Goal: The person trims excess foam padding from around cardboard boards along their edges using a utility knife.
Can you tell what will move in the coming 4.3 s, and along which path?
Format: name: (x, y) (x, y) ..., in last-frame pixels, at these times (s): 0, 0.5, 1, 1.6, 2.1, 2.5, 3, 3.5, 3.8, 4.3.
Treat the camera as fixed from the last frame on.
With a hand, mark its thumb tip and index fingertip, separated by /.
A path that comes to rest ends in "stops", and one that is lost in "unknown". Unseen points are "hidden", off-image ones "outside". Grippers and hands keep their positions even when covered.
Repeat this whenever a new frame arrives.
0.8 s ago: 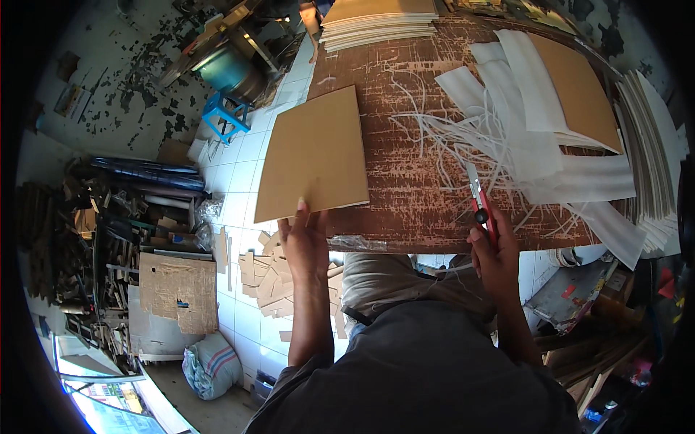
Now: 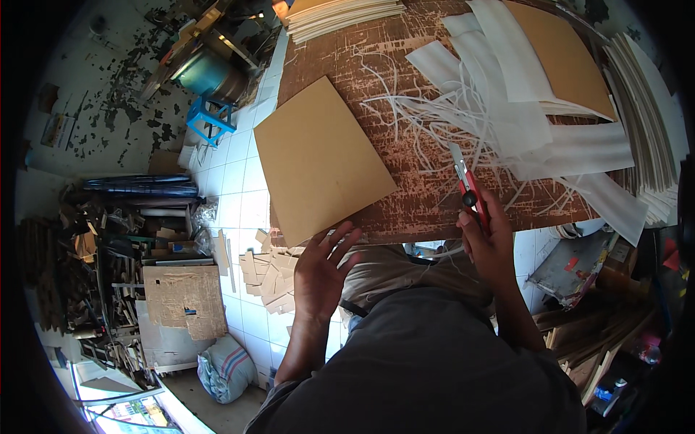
red utility knife: (468, 190) (461, 186) (456, 176) (351, 83) (339, 83) (345, 90) (359, 112) (369, 125) (379, 138) (410, 184)
left hand: (319, 241)/(333, 220) (342, 135)/(340, 120) (337, 100)/(323, 87) (339, 101)/(327, 86) unknown
right hand: (465, 214)/(469, 185) (458, 215)/(467, 178) (458, 203)/(466, 164) (360, 92)/(350, 73) (349, 90)/(341, 76) (355, 95)/(344, 81) (369, 117)/(357, 98) (381, 134)/(369, 114) (389, 145)/(375, 120) (422, 198)/(409, 163)

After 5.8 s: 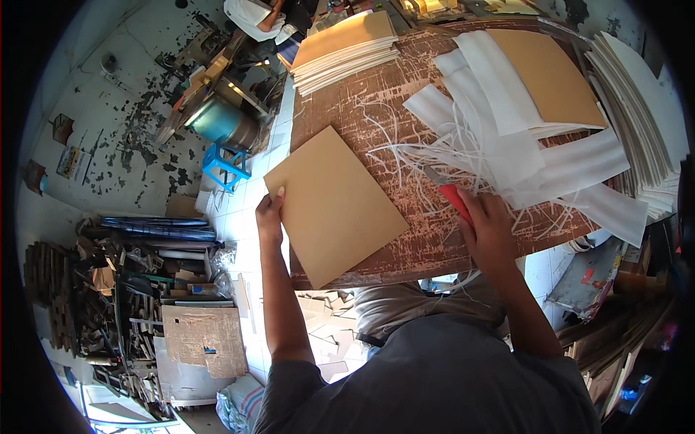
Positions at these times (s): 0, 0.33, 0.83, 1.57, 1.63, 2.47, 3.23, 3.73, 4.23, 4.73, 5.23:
foam-backed brown cardboard board: (333, 204) (315, 189) (320, 213) (336, 230) (336, 227) (390, 171) (391, 167) (361, 200) (376, 242) (606, 46) (653, 89)
red utility knife: (453, 197) (454, 197) (454, 196) (465, 213) stops
left hand: (284, 189)/(287, 192) (247, 186)/(249, 176) (247, 215)/(250, 196) (262, 229)/(262, 206) (262, 227)/(262, 206) (314, 234)/(320, 214) (301, 240)/(297, 214) (248, 248)/(246, 227) (260, 276)/(259, 264) (253, 264)/(240, 231) (283, 248)/(285, 230)
right hand: (464, 219)/(466, 188) (468, 221)/(469, 191) (468, 210)/(475, 184) (437, 165)/(436, 157) (456, 152)/(463, 123) (468, 178)/(456, 161) (506, 168)/(496, 146) (488, 192)/(490, 180) (487, 220)/(481, 198) unknown

